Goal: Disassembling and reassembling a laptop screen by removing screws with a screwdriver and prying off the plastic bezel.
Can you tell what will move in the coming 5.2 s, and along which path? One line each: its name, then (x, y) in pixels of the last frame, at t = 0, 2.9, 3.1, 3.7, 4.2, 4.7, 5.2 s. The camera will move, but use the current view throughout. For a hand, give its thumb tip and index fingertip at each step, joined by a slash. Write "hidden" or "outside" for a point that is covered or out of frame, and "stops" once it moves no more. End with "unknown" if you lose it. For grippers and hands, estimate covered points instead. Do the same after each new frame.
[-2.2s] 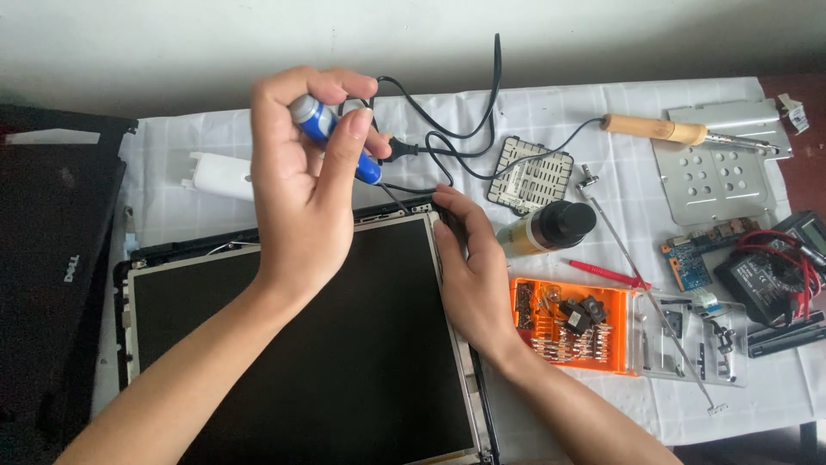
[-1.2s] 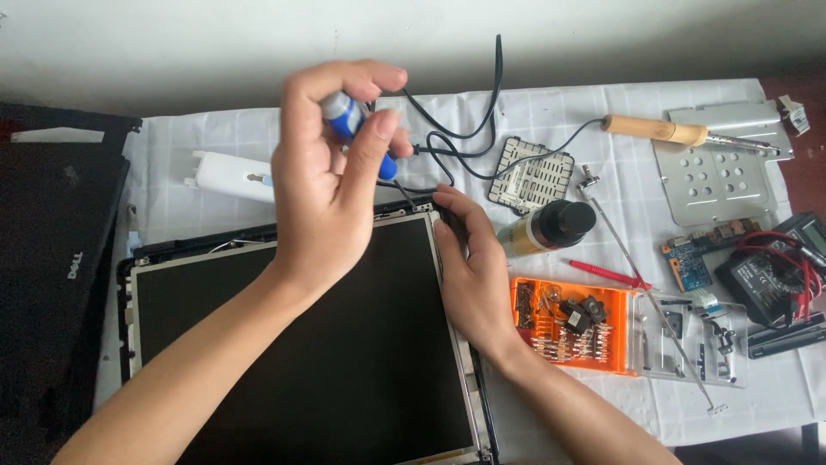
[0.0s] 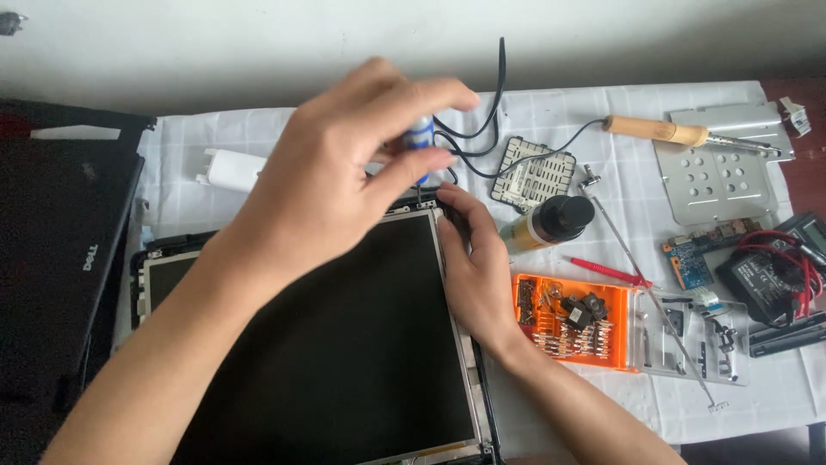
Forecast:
blue and grey screwdriver: (417, 145) (387, 313) (380, 351) (371, 319) (359, 290) stops
right hand: (444, 221)/(440, 195) (397, 337)/(388, 333) (410, 354)/(394, 354) (492, 330)/(488, 312) (583, 296)/(581, 289) (599, 301)/(592, 290) (553, 309)/(546, 300)

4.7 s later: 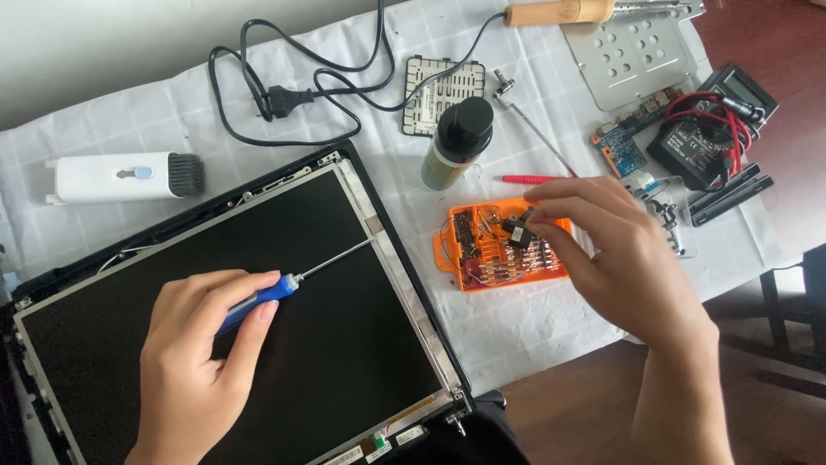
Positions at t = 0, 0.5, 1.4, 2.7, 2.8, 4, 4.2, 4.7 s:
tiny screw: hidden hidden hidden hidden hidden outside outside (457, 444)
left hand: (269, 304)/(273, 277) (272, 302)/(275, 274) (271, 305)/(279, 286) (278, 310)/(277, 283) (277, 308)/(276, 280) outside outside (448, 458)/(446, 445)
right hand: (538, 228)/(529, 218) (495, 249)/(487, 242) (481, 238)/(477, 245) (492, 248)/(489, 248) (490, 248)/(488, 255) (481, 460)/(472, 458) outside (476, 441)/(463, 443)

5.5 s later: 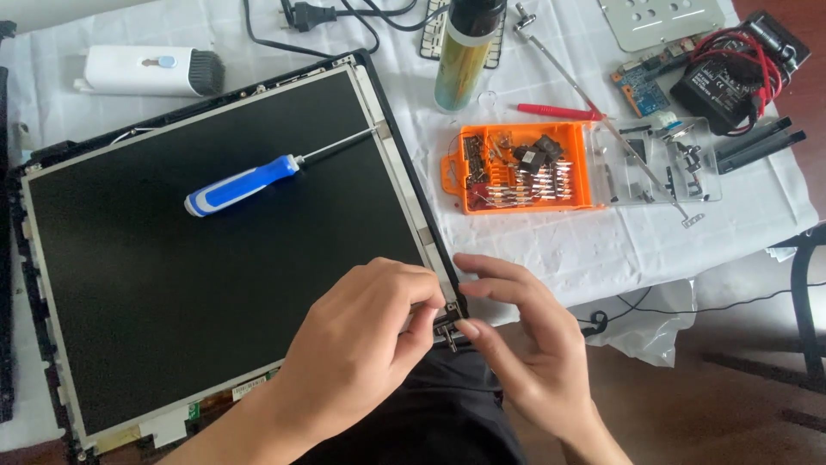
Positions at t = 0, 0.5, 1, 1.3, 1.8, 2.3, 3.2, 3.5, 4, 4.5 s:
blue and grey screwdriver: (274, 171) (274, 171) (274, 171) (274, 171) (274, 171) (274, 171) (402, 308) (396, 336) (493, 286) (485, 268)
left hand: (437, 311)/(432, 307) (430, 300)/(435, 317) (466, 316)/(448, 332) (479, 341)/(461, 341) (472, 344)/(441, 353) (380, 263)/(367, 230) (313, 393)/(289, 321) (395, 425)/(348, 274) (489, 358)/(507, 251) (487, 326)/(500, 229)
right hand: (465, 322)/(464, 295) (463, 302)/(455, 284) (462, 300)/(459, 290) (464, 301)/(462, 289) (473, 317)/(468, 301) (477, 320)/(467, 304) (471, 324)/(488, 308) (463, 334)/(465, 308) (482, 304)/(481, 301) (471, 304)/(462, 300)

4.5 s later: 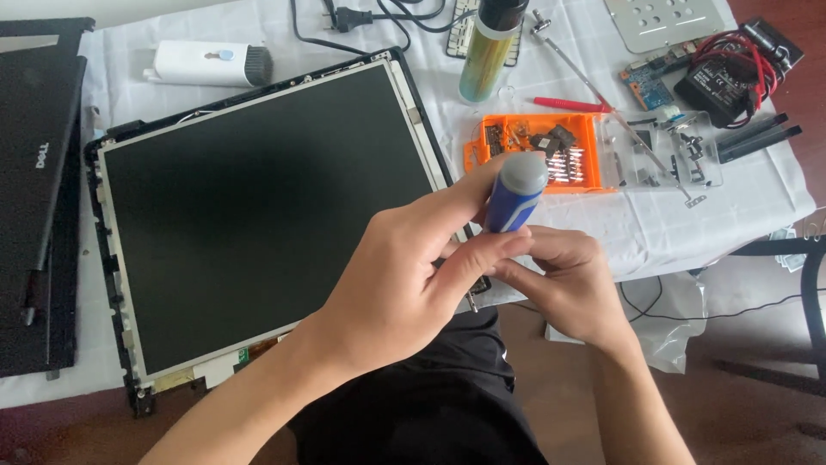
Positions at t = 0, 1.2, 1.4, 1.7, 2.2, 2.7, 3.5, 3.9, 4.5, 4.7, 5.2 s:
blue and grey screwdriver: (510, 207) (529, 240) (525, 268) hidden hidden hidden hidden hidden (536, 239) (522, 245) (547, 262)
left hand: (513, 243)/(524, 166) (546, 249)/(581, 218) (562, 308)/(605, 250) (556, 260)/(616, 227) (562, 282)/(617, 270) (560, 261)/(639, 266) (559, 271)/(606, 247) (582, 280)/(643, 243) (527, 247)/(593, 226) (516, 255)/(579, 254) (571, 288)/(606, 303)
right hand: (491, 262)/(483, 260) (496, 270)/(502, 264) (526, 279)/(524, 256) (514, 274)/(551, 207) (522, 290)/(534, 244) (529, 279)/(546, 266) (507, 263)/(532, 236) (536, 274)/(526, 262) (512, 260)/(522, 218) (495, 259)/(513, 224) (492, 254)/(522, 236)

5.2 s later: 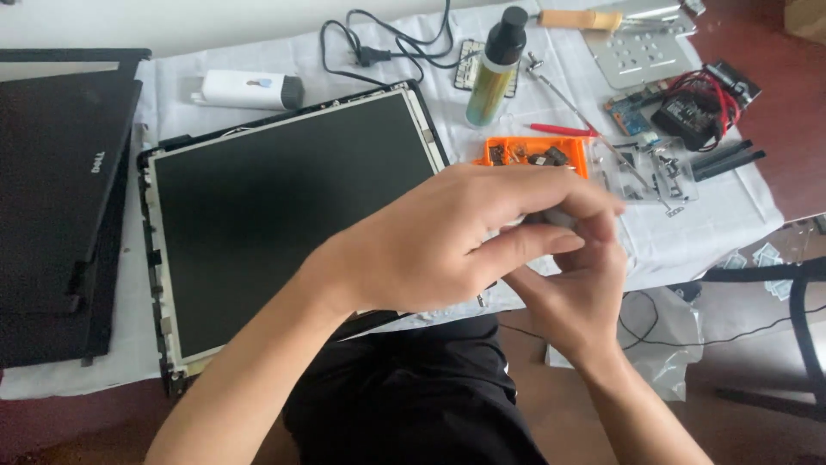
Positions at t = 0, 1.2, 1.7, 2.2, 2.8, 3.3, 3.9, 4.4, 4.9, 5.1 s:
blue and grey screwdriver: (549, 222) hidden (158, 259) (468, 263) (509, 216) (508, 221) (531, 220) (551, 231) (513, 196) (465, 203)
left hand: (567, 237)/(593, 246) (160, 237)/(183, 219) (189, 242)/(192, 221) (504, 292)/(499, 217) (539, 248)/(542, 159) (531, 247)/(543, 165) (528, 248)/(584, 203) (553, 272)/(595, 242) (275, 229)/(238, 158) (240, 243)/(207, 195)
right hand: (499, 246)/(525, 229) (481, 328)/(484, 259) (469, 314)/(488, 262) (479, 304)/(471, 271) (500, 252)/(509, 254) (499, 253)/(498, 242) (490, 257)/(506, 236) (515, 266)/(537, 251) (471, 194)/(491, 190) (443, 206)/(436, 171)

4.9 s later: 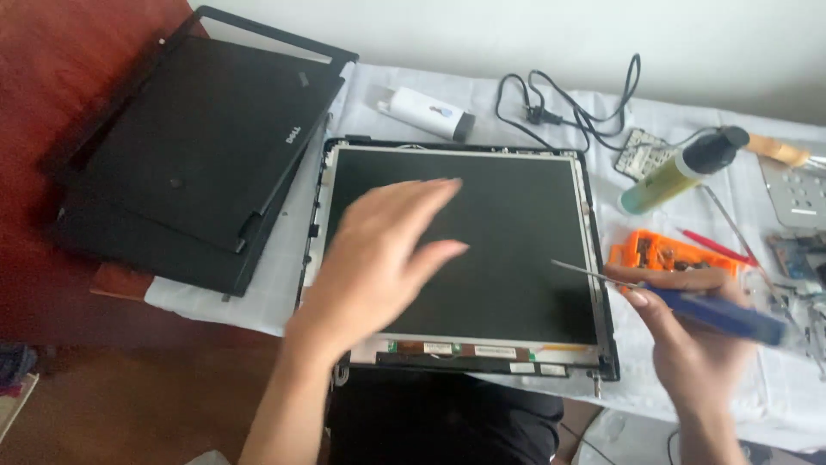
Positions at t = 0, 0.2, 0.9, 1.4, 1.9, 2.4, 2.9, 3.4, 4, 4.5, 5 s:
blue and grey screwdriver: (684, 304) (628, 291) (675, 277) (673, 274) (718, 296) (747, 316) (735, 316) (728, 310) (746, 313) (674, 354) (674, 370)
black Dell screen bezel: (206, 129) (206, 129) (206, 129) (206, 129) (206, 129) (206, 129) (206, 129) (208, 130) (407, 141) (403, 232) (425, 244)
left hand: (464, 256)/(461, 185) (402, 249)/(384, 196) (360, 212)/(329, 170) (355, 198)/(336, 157) (343, 213)/(326, 168) (350, 236)/(334, 181) (286, 167)/(265, 140) (297, 160)/(270, 125) (399, 296)/(425, 240) (400, 382)/(436, 332) (404, 376)/(438, 337)
right hand: (634, 283)/(656, 288) (607, 286)/(602, 249) (667, 269)/(670, 238) (663, 272)/(672, 231) (722, 298)/(686, 258) (793, 322)/(712, 285) (794, 327)/(709, 295) (782, 313)/(711, 289) (718, 280)/(711, 274) (615, 337)/(634, 323) (612, 351)/(629, 340)

